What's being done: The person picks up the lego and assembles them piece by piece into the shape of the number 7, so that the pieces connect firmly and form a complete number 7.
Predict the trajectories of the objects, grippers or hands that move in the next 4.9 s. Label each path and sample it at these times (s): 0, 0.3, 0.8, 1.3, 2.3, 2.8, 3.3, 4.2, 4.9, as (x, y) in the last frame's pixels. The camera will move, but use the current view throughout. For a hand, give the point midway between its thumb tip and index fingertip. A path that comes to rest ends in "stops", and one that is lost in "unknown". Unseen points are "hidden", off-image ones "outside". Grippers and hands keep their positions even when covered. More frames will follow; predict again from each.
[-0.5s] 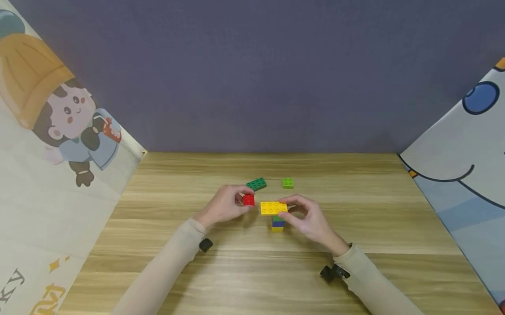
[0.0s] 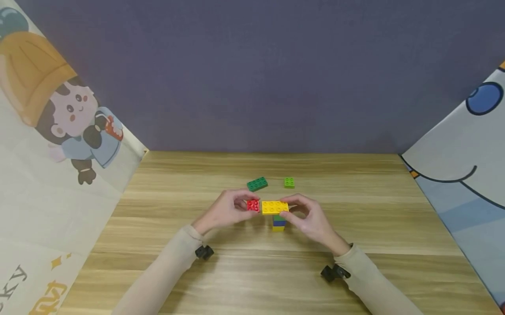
left hand: (260, 209) (260, 210) (263, 210) (264, 210) (268, 211) stops
right hand: (282, 210) (283, 210) (283, 210) (282, 210) (283, 211) (282, 210) (282, 210) (281, 210) (280, 195)

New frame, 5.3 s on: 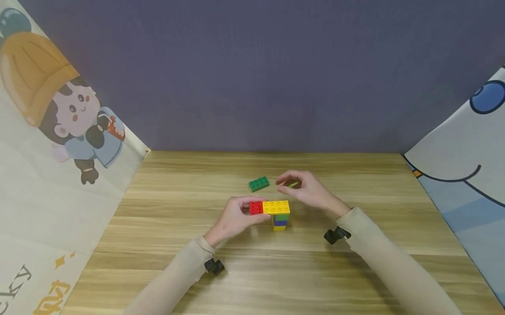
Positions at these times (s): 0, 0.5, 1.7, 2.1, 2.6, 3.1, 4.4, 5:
right hand: (279, 187) (274, 183) (264, 183) (263, 185) (263, 185) (263, 185) (262, 187) (266, 185)

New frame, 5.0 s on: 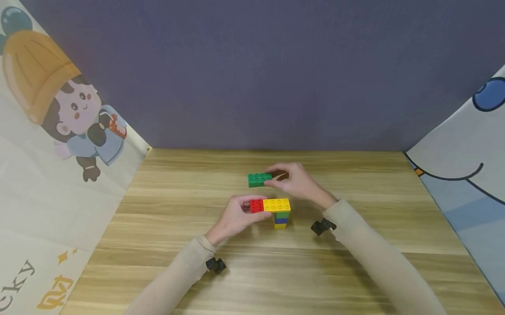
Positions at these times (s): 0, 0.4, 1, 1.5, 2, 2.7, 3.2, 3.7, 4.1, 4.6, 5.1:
long dark green lego piece: (260, 179) (262, 182) (267, 187) (266, 195) (266, 198) stops
left hand: (271, 209) (271, 208) (273, 205) (273, 206) (273, 207) (272, 207) (273, 207) (266, 199) stops
right hand: (266, 180) (269, 183) (274, 188) (274, 197) (274, 201) stops

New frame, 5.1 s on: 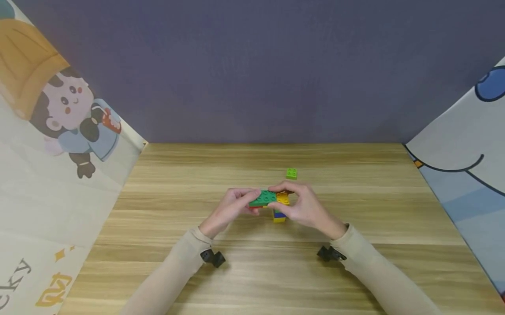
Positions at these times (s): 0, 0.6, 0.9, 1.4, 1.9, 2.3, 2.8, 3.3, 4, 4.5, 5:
left hand: (264, 195) (267, 194) (266, 195) (266, 194) (276, 196) (278, 198) stops
right hand: (270, 200) (270, 201) (277, 201) (282, 203) (282, 202) (282, 202) (282, 202) (294, 184) (301, 171) (300, 172) (297, 173)

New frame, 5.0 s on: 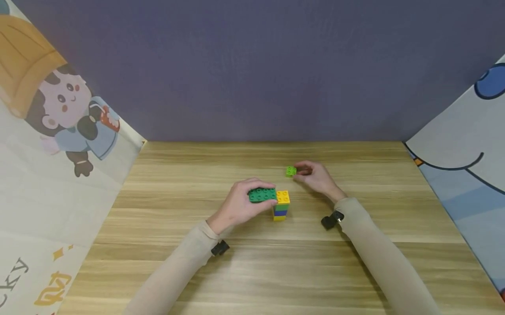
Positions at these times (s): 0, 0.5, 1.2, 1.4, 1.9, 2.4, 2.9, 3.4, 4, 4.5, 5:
small lime green lego piece: (291, 171) (291, 172) (293, 173) (292, 173) (293, 175) (292, 178) (291, 180) (287, 184) (282, 192) stops
right hand: (297, 172) (297, 172) (299, 172) (299, 172) (298, 175) (298, 178) (297, 180) (294, 184) (289, 195) (287, 197) (287, 199)

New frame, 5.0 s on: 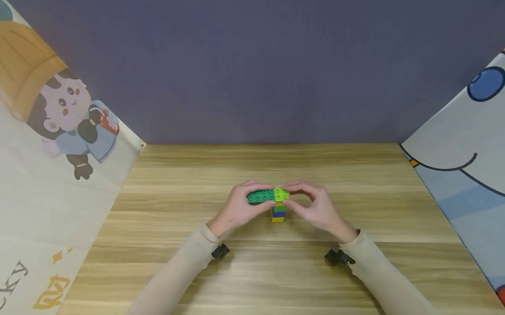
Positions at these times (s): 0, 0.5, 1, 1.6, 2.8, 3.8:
long dark green lego piece: (261, 197) (261, 197) (261, 197) (260, 196) (263, 178) (265, 183)
small lime green lego piece: (281, 195) (282, 195) (280, 195) (280, 195) (280, 178) (281, 183)
left hand: (277, 197) (264, 202) (258, 203) (258, 202) (258, 182) (261, 186)

